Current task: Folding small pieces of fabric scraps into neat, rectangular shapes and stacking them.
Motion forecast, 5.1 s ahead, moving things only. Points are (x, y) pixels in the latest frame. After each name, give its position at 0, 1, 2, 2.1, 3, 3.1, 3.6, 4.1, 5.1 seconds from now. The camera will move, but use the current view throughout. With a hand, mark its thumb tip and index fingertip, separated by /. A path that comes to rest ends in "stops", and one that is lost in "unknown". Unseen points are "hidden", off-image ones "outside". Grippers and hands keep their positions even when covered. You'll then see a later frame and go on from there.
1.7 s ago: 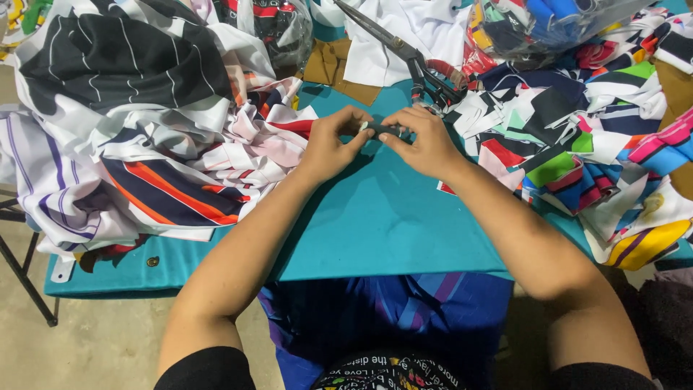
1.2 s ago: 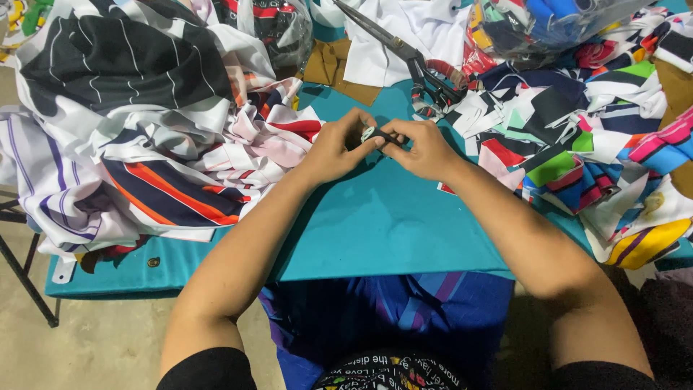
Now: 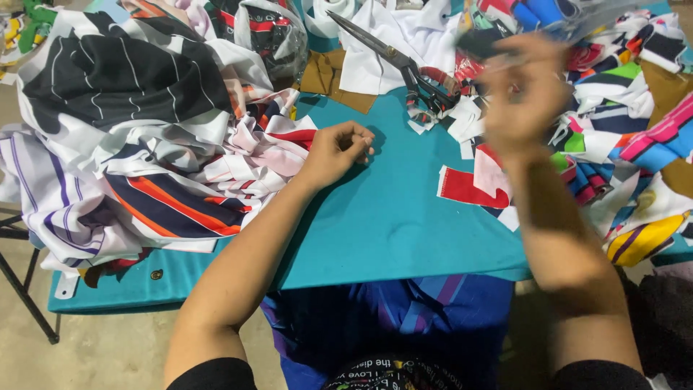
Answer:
dark grey and mint folded fabric piece: (480, 44) (496, 44) (496, 44) (496, 44) hidden hidden hidden hidden hidden
navy fabric strip with white edges: (528, 85) (528, 85) (528, 85) (528, 85) (528, 85) (528, 85) (529, 94) (530, 100) (488, 95)
left hand: (369, 138)/(373, 141) (390, 154)/(408, 146) (398, 164)/(399, 158) (395, 162)/(400, 152) (393, 167)/(400, 165) (407, 160)/(413, 152) (558, 136)/(570, 105) (528, 119)/(533, 108) (493, 109)/(497, 93)
right hand: (503, 59)/(504, 45) (405, 154)/(402, 119) (391, 160)/(389, 157) (404, 172)/(402, 158) (549, 133)/(559, 142) (599, 128)/(586, 111) (617, 125)/(624, 110) (570, 129)/(593, 109) (522, 150)/(555, 117)

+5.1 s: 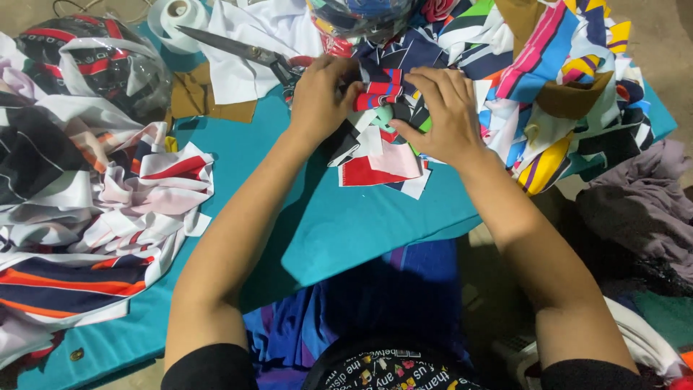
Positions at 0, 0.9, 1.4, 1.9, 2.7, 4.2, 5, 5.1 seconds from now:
navy fabric strip with white edges: (366, 65) (169, 109) (219, 151) (235, 155) (259, 152) (286, 144) (276, 141) (268, 135)
black fabric scrap with white edges: (343, 141) (343, 141) (343, 141) (407, 37) (403, 54) stops
left hand: (357, 83)/(356, 66) (58, 61)/(86, 80) (244, 154)/(247, 155) (236, 154)/(246, 147) (226, 152)/(221, 141) (243, 146)/(249, 147) (237, 145)/(241, 141) (229, 141)/(234, 135)
right hand: (388, 119)/(406, 78) (387, 113)/(405, 84) (347, 142)/(338, 102) (421, 43)/(420, 18) (247, 171)/(241, 150) (275, 167)/(263, 157) (255, 149)/(255, 148) (254, 151)/(255, 138)

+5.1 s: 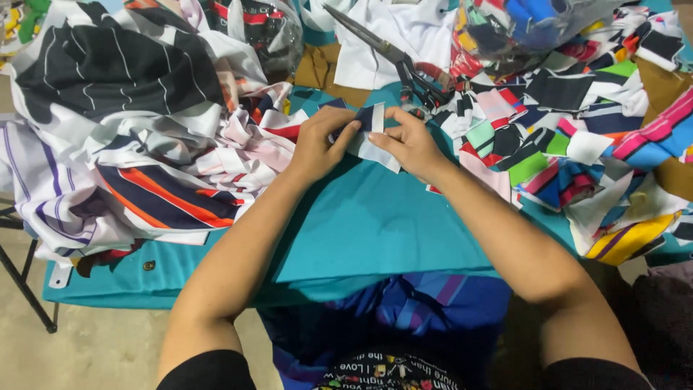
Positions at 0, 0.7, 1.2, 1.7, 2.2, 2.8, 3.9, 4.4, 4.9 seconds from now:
navy fabric strip with white edges: (368, 128) (361, 131) (363, 132) (362, 128) (366, 129) (368, 124) (360, 135) (366, 132) (366, 145)
left hand: (359, 121)/(363, 118) (358, 138)/(356, 143) (359, 138)/(357, 144) (354, 134)/(355, 140) (357, 132)/(357, 140) (339, 116)/(347, 103) (351, 127)/(364, 122) (350, 118)/(357, 110) (361, 123)/(367, 120)
right hand: (369, 138)/(372, 127) (373, 135)/(382, 129) (375, 135)/(375, 131) (380, 129)/(379, 130) (383, 126)/(381, 127) (410, 104)/(410, 105) (383, 128)/(374, 127) (390, 128)/(385, 129) (377, 133)/(369, 132)

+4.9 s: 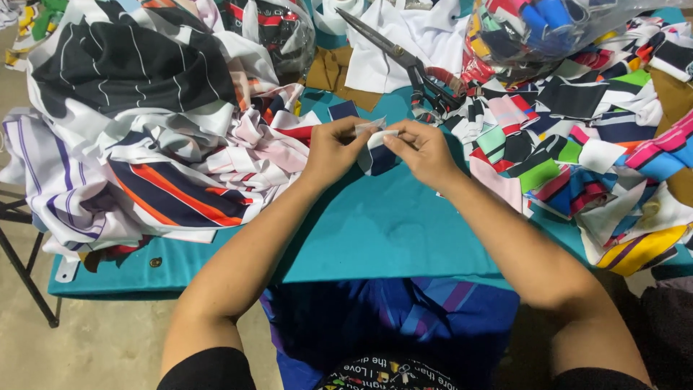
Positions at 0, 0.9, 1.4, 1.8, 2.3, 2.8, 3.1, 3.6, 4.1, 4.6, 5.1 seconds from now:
navy fabric strip with white edges: (376, 149) (382, 143) (381, 147) (381, 147) (378, 149) (377, 145) (380, 145) (327, 95) (366, 107) (385, 100) (404, 100)
left hand: (372, 126)/(378, 124) (383, 132)/(389, 128) (386, 135)/(392, 138) (385, 135)/(389, 136) (384, 138)/(388, 133) (385, 139)/(384, 139) (380, 134)/(382, 133) (260, 13)/(259, 29) (282, 77)/(282, 75) (296, 80)/(292, 79) (326, 88)/(321, 84)
right hand: (387, 138)/(379, 136) (391, 131)/(393, 121) (382, 137)/(379, 133) (384, 132)/(384, 140) (382, 134)/(389, 147) (387, 143)/(388, 138) (385, 157)/(387, 117) (390, 158)/(381, 127) (442, 124)/(443, 129) (463, 110)/(470, 95) (485, 90)/(484, 95)

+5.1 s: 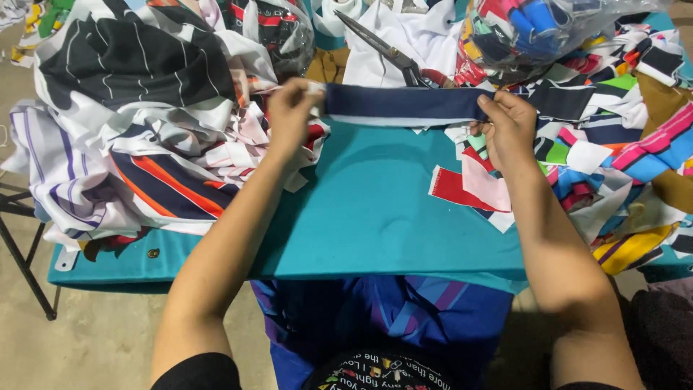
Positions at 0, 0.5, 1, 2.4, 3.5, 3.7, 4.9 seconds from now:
navy fabric strip with white edges: (401, 105) (399, 105) (407, 116) (396, 140) (358, 146) (365, 146) (350, 141)
left hand: (324, 92)/(320, 88) (312, 100)/(313, 96) (328, 119)/(326, 118) (333, 149)/(334, 145) (336, 134)/(334, 144) (336, 135)/(334, 145) (342, 142)/(339, 148)
right hand: (479, 97)/(479, 103) (477, 100)/(478, 103) (490, 97)/(491, 98) (461, 103)/(466, 95) (376, 132)/(361, 110) (378, 120)/(383, 122) (349, 154)/(359, 146)

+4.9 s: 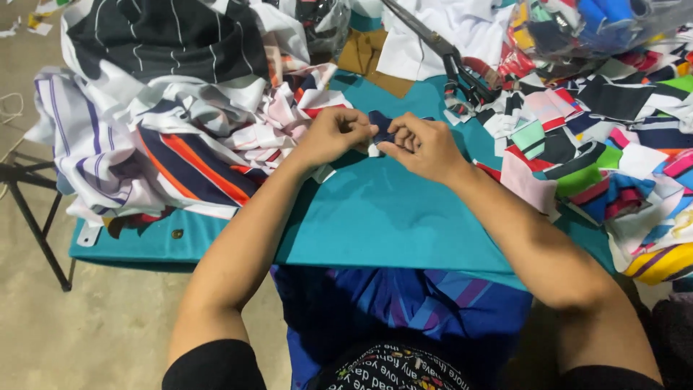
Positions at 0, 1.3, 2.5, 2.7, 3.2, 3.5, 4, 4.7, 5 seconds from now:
navy fabric strip with white edges: (382, 129) (395, 136) (390, 139) (393, 133) (383, 138) (380, 132) (398, 138) (388, 131) (391, 130)
left hand: (373, 130)/(370, 136) (381, 143)/(381, 138) (377, 135)/(378, 126) (376, 135)/(378, 124) (380, 130)/(377, 122) (382, 132)/(378, 122) (384, 132)/(389, 122) (367, 133)/(376, 122) (369, 129)/(376, 123)
right hand: (380, 142)/(391, 135) (377, 144)/(389, 130) (393, 129)/(398, 127) (407, 116)/(413, 115) (392, 124)/(386, 130) (398, 129)/(388, 120) (391, 146)/(396, 140) (399, 137)/(404, 130) (409, 127)/(407, 126)

